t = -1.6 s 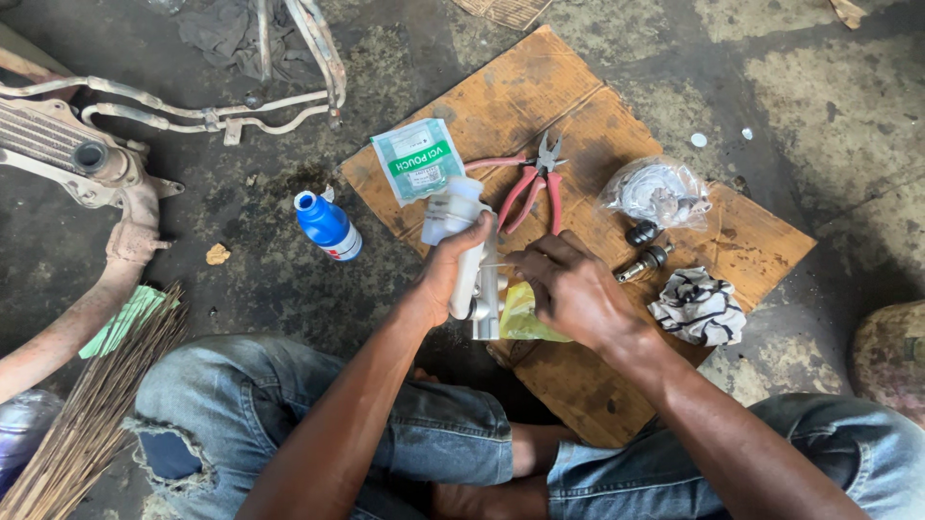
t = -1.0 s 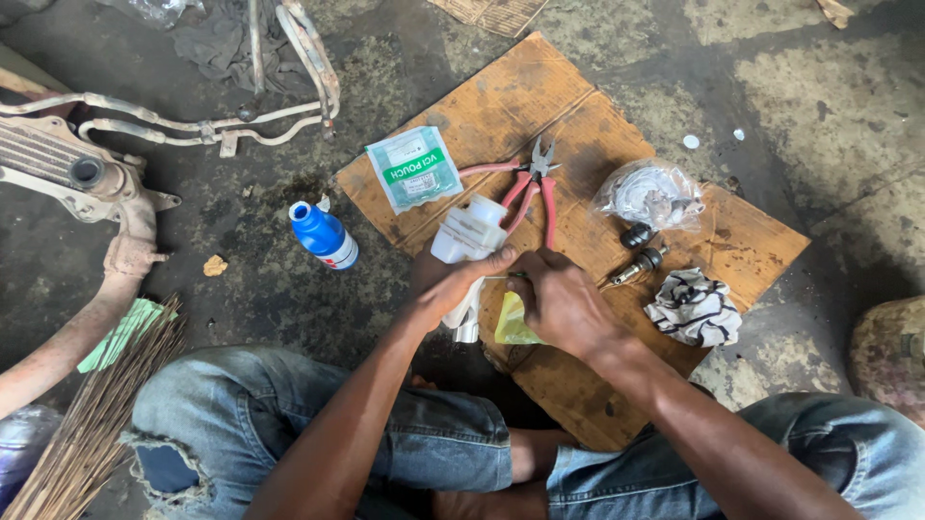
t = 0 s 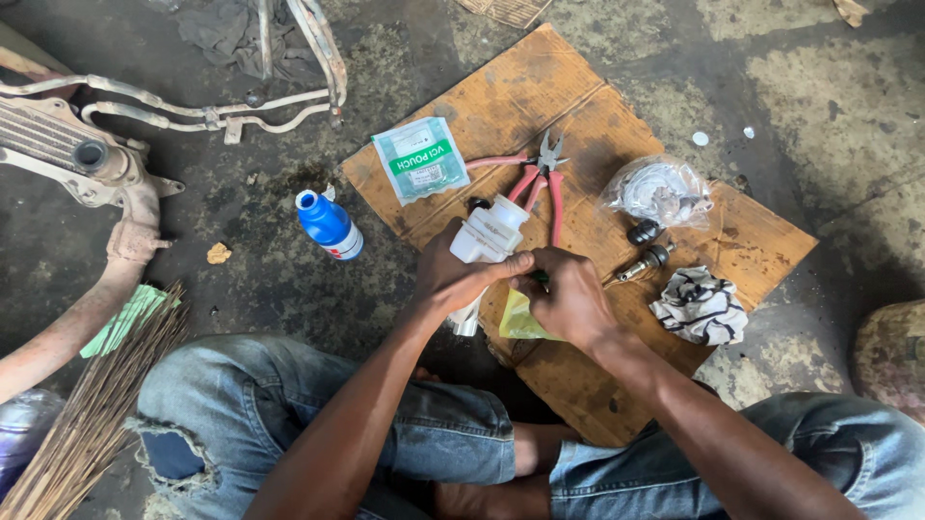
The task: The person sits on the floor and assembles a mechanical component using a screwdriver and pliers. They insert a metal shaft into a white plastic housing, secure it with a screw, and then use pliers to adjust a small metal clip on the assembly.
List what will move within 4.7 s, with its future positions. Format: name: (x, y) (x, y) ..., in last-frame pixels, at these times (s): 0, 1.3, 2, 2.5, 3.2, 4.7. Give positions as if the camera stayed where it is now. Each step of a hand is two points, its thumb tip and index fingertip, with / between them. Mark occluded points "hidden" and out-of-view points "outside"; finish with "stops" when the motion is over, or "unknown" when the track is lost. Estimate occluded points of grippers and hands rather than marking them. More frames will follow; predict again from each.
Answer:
small green screwdriver: (536, 276) (523, 295) (518, 280) (518, 269) (514, 276) (564, 274)
left hand: (530, 265)/(492, 245) (526, 272)/(503, 242) (515, 259)/(501, 234) (488, 225)/(503, 251) (497, 237)/(498, 253) (519, 289)/(491, 233)
right hand: (519, 281)/(521, 267) (514, 281)/(514, 272) (521, 268)/(524, 254) (525, 284)/(514, 262) (509, 263)/(536, 288) (521, 301)/(515, 286)

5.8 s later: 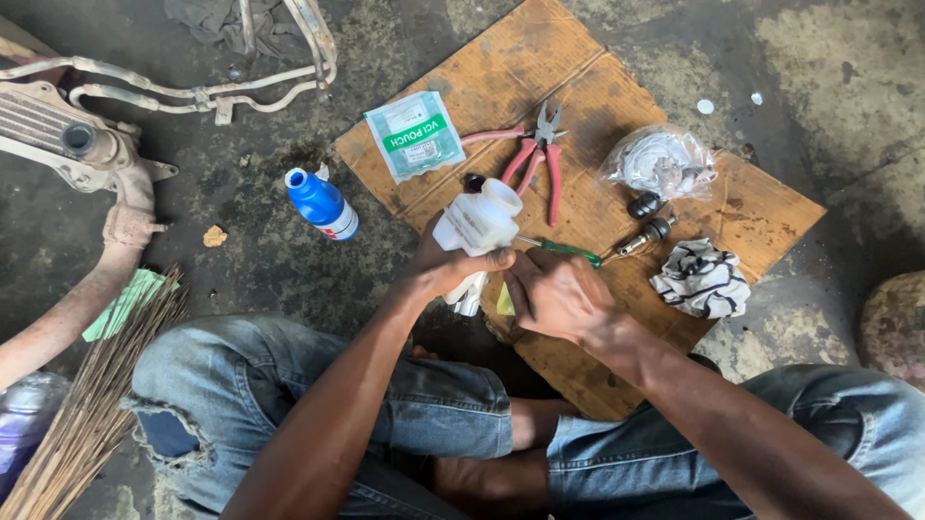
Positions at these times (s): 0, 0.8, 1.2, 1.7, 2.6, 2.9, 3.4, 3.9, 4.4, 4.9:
metal master cylinder with white plastic reservoir: (476, 241) (489, 240) (496, 248) (453, 216) (457, 214) (457, 208) (447, 203) stops
large green-handled screwdriver: hidden hidden hidden hidden (590, 204) (575, 210) (498, 235) (489, 271) (538, 239) (535, 237)
left hand: (511, 260)/(501, 218) (530, 277)/(506, 215) (524, 286)/(507, 231) (452, 188)/(478, 187) (484, 199)/(478, 195) (497, 224)/(417, 181) (452, 170)/(487, 187) (462, 165)/(468, 161) (495, 250)/(516, 227) (471, 239)/(475, 226)
right hand: (508, 308)/(502, 285) (517, 305)/(520, 295) (517, 282)/(514, 284) (602, 238)/(600, 222) (617, 205)/(601, 204) (591, 220)/(565, 228) (509, 240)/(495, 260) (509, 292)/(502, 288) (549, 246)/(542, 234) (550, 249)/(540, 235)

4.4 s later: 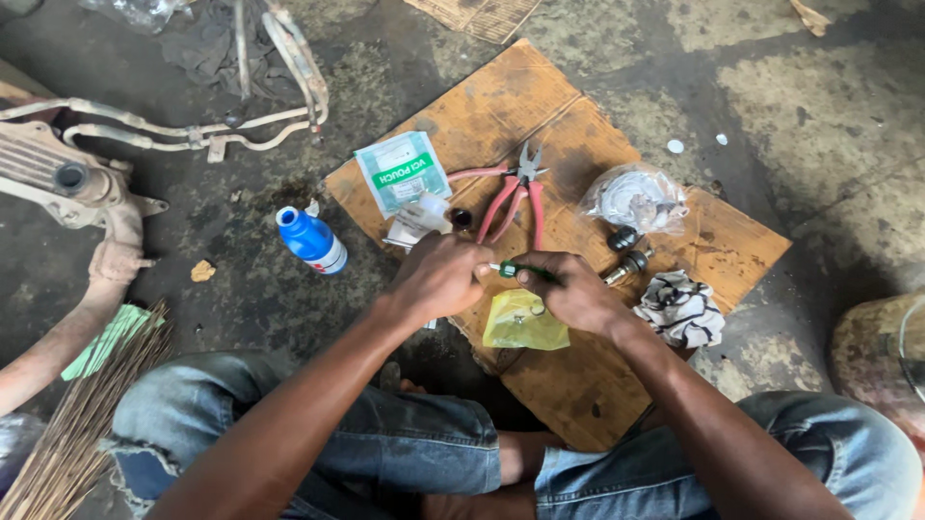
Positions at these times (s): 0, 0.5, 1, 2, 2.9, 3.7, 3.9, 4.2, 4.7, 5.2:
metal master cylinder with white plastic reservoir: (419, 238) (419, 238) (419, 238) (408, 245) (419, 251) (440, 242) (439, 240) (445, 248) (431, 251) (429, 249)
large green-handled screwdriver: (509, 270) (506, 269) (498, 277) (477, 294) (475, 300) (475, 312) (473, 316) (480, 329) (468, 316) (466, 319)
left hand: (468, 282)/(488, 259) (444, 272)/(448, 260) (463, 297)/(464, 278) (440, 244)/(427, 236) (446, 253)/(437, 244) (464, 257)/(435, 232) (463, 257)/(441, 240) (463, 267)/(438, 244) (454, 254)/(428, 236) (457, 256)/(439, 247)
right hand: (519, 277)/(513, 266) (521, 280)/(511, 266) (507, 289)/(496, 269) (481, 304)/(476, 287) (478, 311)/(470, 296) (483, 320)/(483, 320) (481, 317)/(481, 322) (488, 319)/(475, 336) (496, 359)/(505, 362) (474, 321)/(474, 326)

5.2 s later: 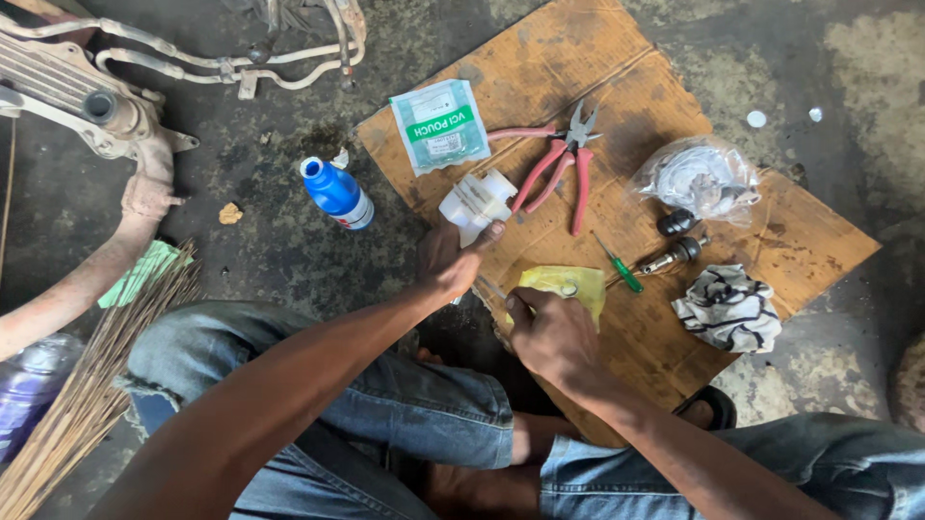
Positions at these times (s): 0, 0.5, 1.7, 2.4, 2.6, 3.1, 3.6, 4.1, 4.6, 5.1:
metal master cylinder with white plastic reservoir: (473, 221) (459, 217) (470, 223) (474, 226) (473, 230) (491, 240) (475, 220) (491, 229) (490, 228) (474, 226)
large green-handled screwdriver: (503, 296) (529, 274) (540, 263) (529, 269) (514, 276) (520, 310) (514, 278) (520, 292) (514, 292) (617, 259)
left hand: (501, 227)/(482, 215) (467, 194)/(468, 182) (473, 199)/(484, 203) (505, 239)/(496, 216) (512, 248)/(504, 213) (525, 282)/(505, 235) (520, 242)/(505, 207) (532, 262)/(504, 221) (529, 261)/(503, 209) (463, 197)/(501, 198)
right hand: (512, 299)/(511, 304) (535, 273)/(539, 269) (539, 269)/(544, 255) (538, 280)/(535, 259) (541, 312)/(528, 269) (527, 302)/(517, 315) (536, 331)/(548, 320) (528, 304)/(527, 299) (524, 297)/(521, 301) (616, 263)/(619, 247)

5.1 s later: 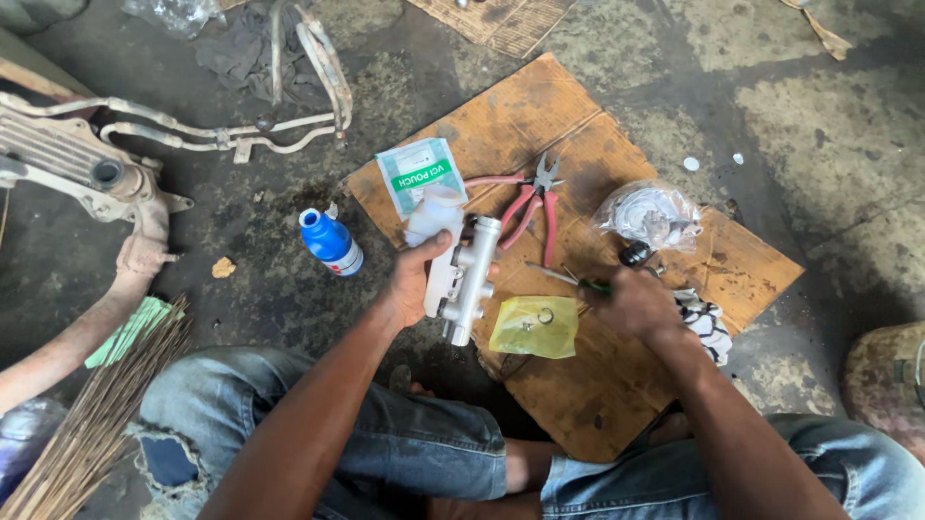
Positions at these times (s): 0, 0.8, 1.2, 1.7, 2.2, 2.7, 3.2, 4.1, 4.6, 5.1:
metal master cylinder with white plastic reservoir: (454, 263) (487, 281) (504, 295) (481, 262) (488, 267) (489, 279) (464, 265) stops
large green-handled screwdriver: (581, 283) (600, 287) (600, 287) (600, 287) (600, 287) (586, 277) (605, 226) (473, 169) (482, 174) (487, 172)
pink-handled combination pliers: (535, 194) (535, 194) (535, 194) (535, 194) (535, 194) (535, 194) (535, 194) (535, 194) (535, 194) (562, 189)
white rag with dark stripes: (704, 326) (573, 246) (528, 237) (485, 232) (626, 316) (645, 323) stops
left hand: (443, 237)/(476, 238) (495, 330)/(507, 235) (513, 337)/(512, 241) (490, 299)/(478, 209) (495, 279)/(495, 241) (510, 283)/(493, 271) (489, 272)/(493, 246) (498, 227)/(488, 228) (498, 235)/(493, 229) (498, 232)/(498, 223)
right hand: (581, 290)/(583, 277) (596, 254)/(591, 241) (527, 246)/(523, 244) (486, 219)/(491, 210) (631, 298)/(630, 283) (611, 292)/(601, 280) (619, 229)/(620, 207) (554, 140)/(556, 140) (554, 206)/(559, 225) (570, 227)/(574, 208)

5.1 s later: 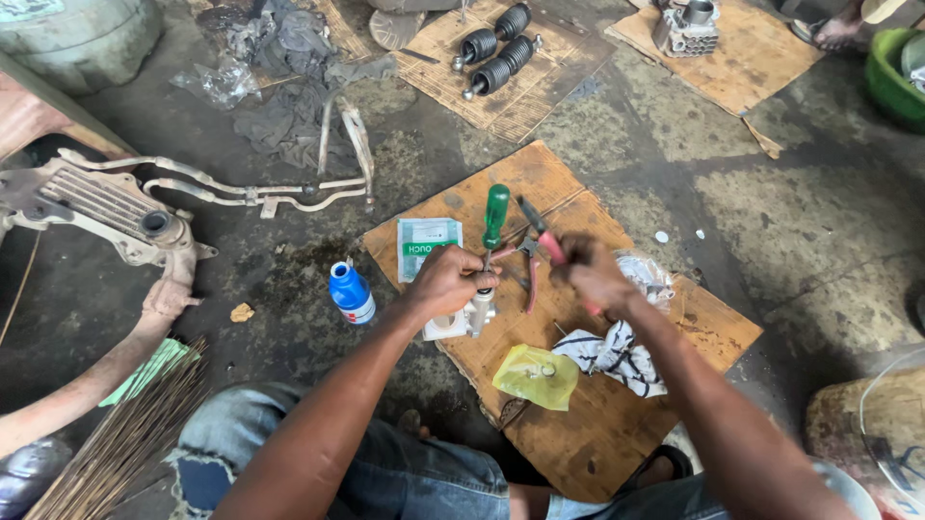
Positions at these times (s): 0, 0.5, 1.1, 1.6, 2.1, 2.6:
large green-handled screwdriver: (493, 231) (493, 238) (505, 238) (504, 240) (498, 216) (524, 290)
pink-handled combination pliers: (552, 247) (549, 202) (559, 179) (547, 211) (552, 249) (576, 293)
right hand: (556, 280)/(559, 264) (564, 252)/(544, 198) (581, 233)/(558, 182) (571, 248)/(548, 199) (558, 270)/(536, 238) (578, 316)/(576, 289)

